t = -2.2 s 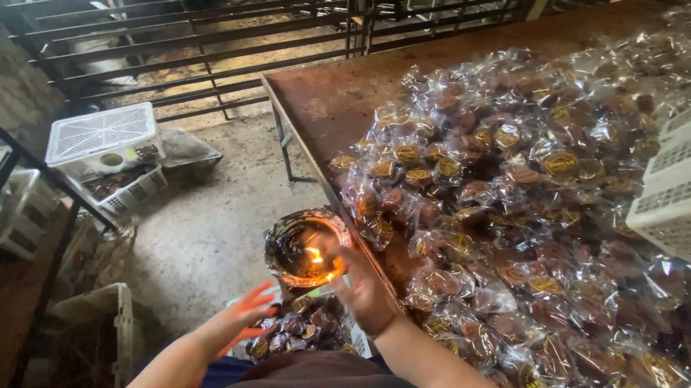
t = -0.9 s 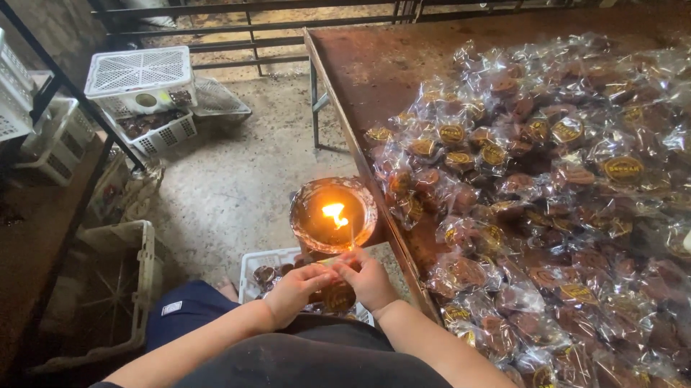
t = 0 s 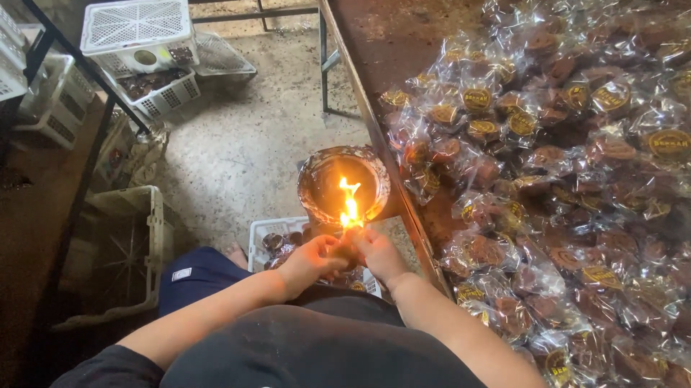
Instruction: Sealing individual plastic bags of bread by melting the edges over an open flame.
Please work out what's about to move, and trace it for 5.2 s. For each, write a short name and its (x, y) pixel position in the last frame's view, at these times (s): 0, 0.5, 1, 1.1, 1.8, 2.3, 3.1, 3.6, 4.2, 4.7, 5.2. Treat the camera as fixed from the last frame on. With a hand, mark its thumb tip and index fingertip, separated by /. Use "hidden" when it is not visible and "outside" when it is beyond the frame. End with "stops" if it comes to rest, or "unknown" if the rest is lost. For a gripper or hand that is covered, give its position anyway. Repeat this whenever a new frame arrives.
bread in clear plastic bag: (345, 248) (318, 253) hidden hidden hidden hidden hidden hidden hidden hidden hidden
bread in clear plastic bag: (475, 210) (475, 210) (457, 199) (391, 222) (332, 250) (333, 257) (350, 239) (345, 249) hidden hidden hidden
bread in clear plastic bag: hidden hidden hidden hidden (472, 206) (472, 206) (472, 206) (472, 206) (479, 204) (380, 221) (339, 253)
left hand: (348, 257)/(342, 242) (318, 269)/(313, 247) (329, 252)/(331, 241) (336, 251)/(333, 228) (337, 252)/(337, 237) (337, 245)/(335, 236) (342, 233)/(342, 228) (343, 259)/(344, 246) (326, 264)/(312, 246) (344, 250)/(343, 227) (352, 265)/(347, 241)
right hand: (348, 230)/(352, 242) (393, 210)/(401, 201) (439, 199)/(454, 194) (384, 227)/(389, 208) (367, 229)/(366, 227) (353, 243)/(359, 226) (364, 227)/(358, 226) (351, 238)/(359, 249) (468, 216)/(495, 199) (395, 214)/(412, 194) (345, 239)/(347, 239)

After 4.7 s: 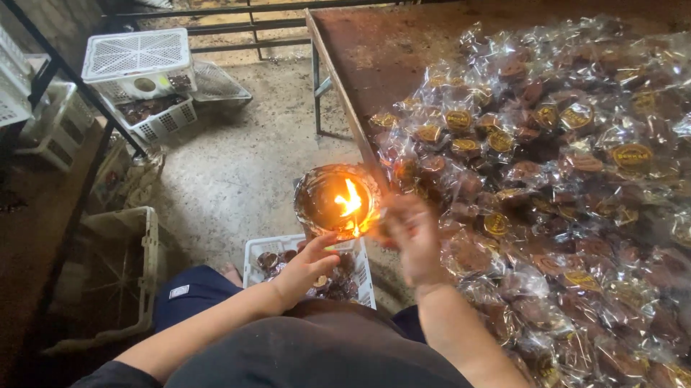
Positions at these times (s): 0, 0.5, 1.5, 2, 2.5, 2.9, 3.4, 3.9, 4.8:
bread in clear plastic bag: (373, 227) (335, 261) (339, 275) (344, 250) (341, 263) (305, 270) hidden hidden hidden
bunch of bagged breads: (523, 286) (523, 286) (523, 286) (523, 286) (523, 286) (523, 286) (523, 286) (523, 286) (464, 249)
left hand: (339, 258)/(338, 236) (347, 273)/(341, 251) (342, 251)/(344, 252) (342, 256)/(339, 243) (334, 273)/(340, 258) (296, 282)/(296, 262) (235, 294)/(226, 282) (225, 280)/(217, 281) (221, 281)/(213, 284)
right hand: (385, 221)/(401, 202) (340, 247)/(341, 247) (341, 253)/(342, 244) (360, 236)/(357, 237) (344, 256)/(349, 251) (356, 239)/(355, 238) (365, 251)/(359, 244) (550, 318)/(603, 308) (468, 234)/(493, 216)

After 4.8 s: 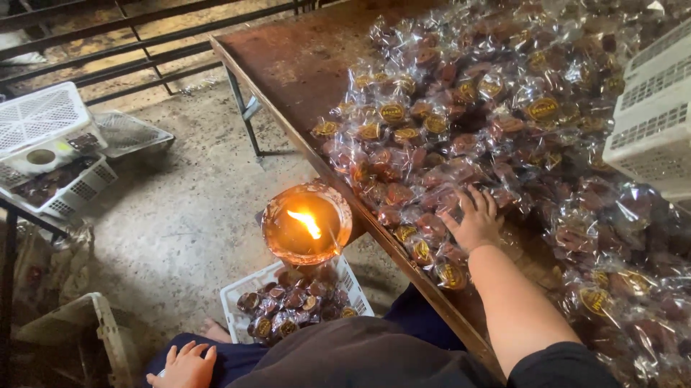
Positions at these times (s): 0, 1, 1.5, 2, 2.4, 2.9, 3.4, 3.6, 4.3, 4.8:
bunch of bagged breads: (446, 230) (444, 213) stops
bread in clear plastic bag: hidden (356, 214) (325, 279) (328, 279) (336, 265) (328, 280) hidden hidden hidden hidden
bread in clear plastic bag: hidden hidden (399, 192) (399, 192) (399, 192) (399, 192) (399, 192) (395, 191) (315, 284) (324, 288)
left hand: (216, 342)/(207, 348) (275, 274)/(307, 290) (326, 274)/(319, 261) (317, 256)/(317, 251) (332, 270)/(322, 265) (322, 290)/(329, 273) (308, 297)/(290, 279) (319, 292)/(312, 277) (317, 280)/(305, 270) (316, 267)/(315, 261)
right hand: (441, 213)/(456, 190) (374, 212)/(370, 217) (335, 251)/(317, 252) (323, 264)/(319, 265) (339, 248)/(340, 251) (335, 272)/(335, 264) (411, 210)/(409, 186) (405, 198)/(407, 198) (339, 257)/(330, 243) (322, 276)/(320, 275)

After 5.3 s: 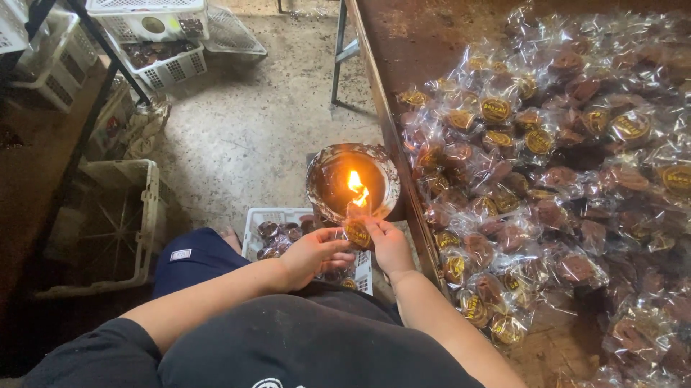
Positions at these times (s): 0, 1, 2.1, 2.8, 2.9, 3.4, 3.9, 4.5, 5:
bread in clear plastic bag: (438, 214) (443, 212) (333, 237) (347, 250) (359, 243) (351, 249) (329, 253) hidden hidden
bread in clear plastic bag: hidden hidden hidden hidden hidden hidden hidden (463, 206) (335, 248)
left hand: (349, 242)/(345, 231) (321, 252)/(320, 239) (333, 242)/(326, 225) (338, 234)/(337, 220) (347, 247)/(346, 229) (349, 257)/(349, 240) (320, 263)/(319, 240) (331, 251)/(328, 235) (344, 253)/(339, 233)
right hand: (364, 220)/(366, 224) (412, 223)/(433, 197) (365, 232)/(379, 208) (353, 233)/(352, 234) (363, 226)/(362, 230) (356, 227)/(358, 239) (398, 211)/(408, 202) (474, 201)/(485, 201) (360, 232)/(363, 214)

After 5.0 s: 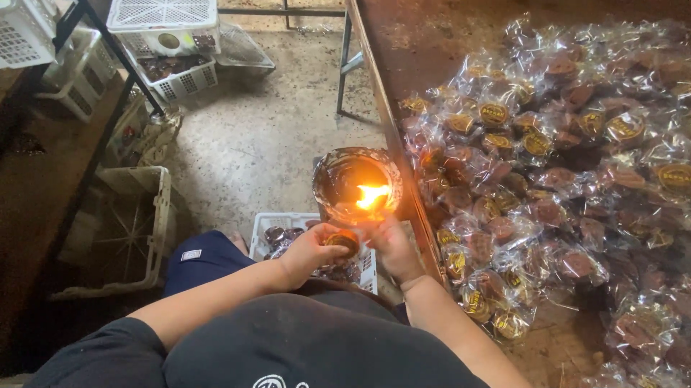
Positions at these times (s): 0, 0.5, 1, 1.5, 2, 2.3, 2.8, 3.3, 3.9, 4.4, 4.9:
bread in clear plastic bag: (341, 244) (346, 254) (364, 235) (349, 250) hidden hidden hidden hidden hidden hidden hidden
bread in clear plastic bag: hidden hidden hidden hidden hidden (450, 207) (446, 211) (342, 252) (347, 256) (361, 246) (358, 243)
left hand: (349, 248)/(345, 230) (343, 226)/(344, 222) (356, 243)/(353, 228) (336, 258)/(346, 241) (321, 254)/(313, 236) (322, 252)/(319, 239) (322, 253)/(320, 242) (350, 259)/(350, 227) (350, 233)/(353, 234) (348, 239)/(347, 228) (353, 248)/(349, 243)
right hand: (366, 226)/(368, 210) (352, 234)/(346, 232) (369, 219)/(371, 230) (359, 237)/(367, 232) (431, 215)/(453, 205) (435, 215)/(445, 211) (466, 204)/(478, 196) (371, 228)/(374, 212) (355, 236)/(360, 231) (360, 228)/(360, 229) (362, 224)/(367, 235)

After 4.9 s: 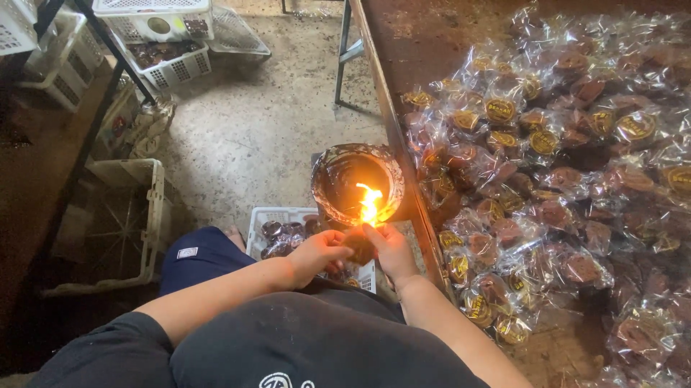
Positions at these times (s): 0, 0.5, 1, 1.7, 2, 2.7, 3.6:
bread in clear plastic bag: (358, 245) (336, 255) hidden hidden hidden hidden hidden
bread in clear plastic bag: (491, 210) (491, 210) (488, 213) (375, 263) (341, 254) (348, 259) (354, 259)
left hand: (353, 250)/(349, 243) (329, 260)/(335, 247) (322, 252)/(314, 240) (334, 231)/(357, 251) (345, 253)/(346, 228) (340, 231)/(340, 222) (347, 261)/(350, 249)
right hand: (363, 226)/(367, 236) (369, 233)/(375, 228) (472, 226)/(502, 213) (370, 255)/(361, 259) (360, 244)/(373, 205) (348, 244)/(348, 239) (355, 241)/(360, 235)

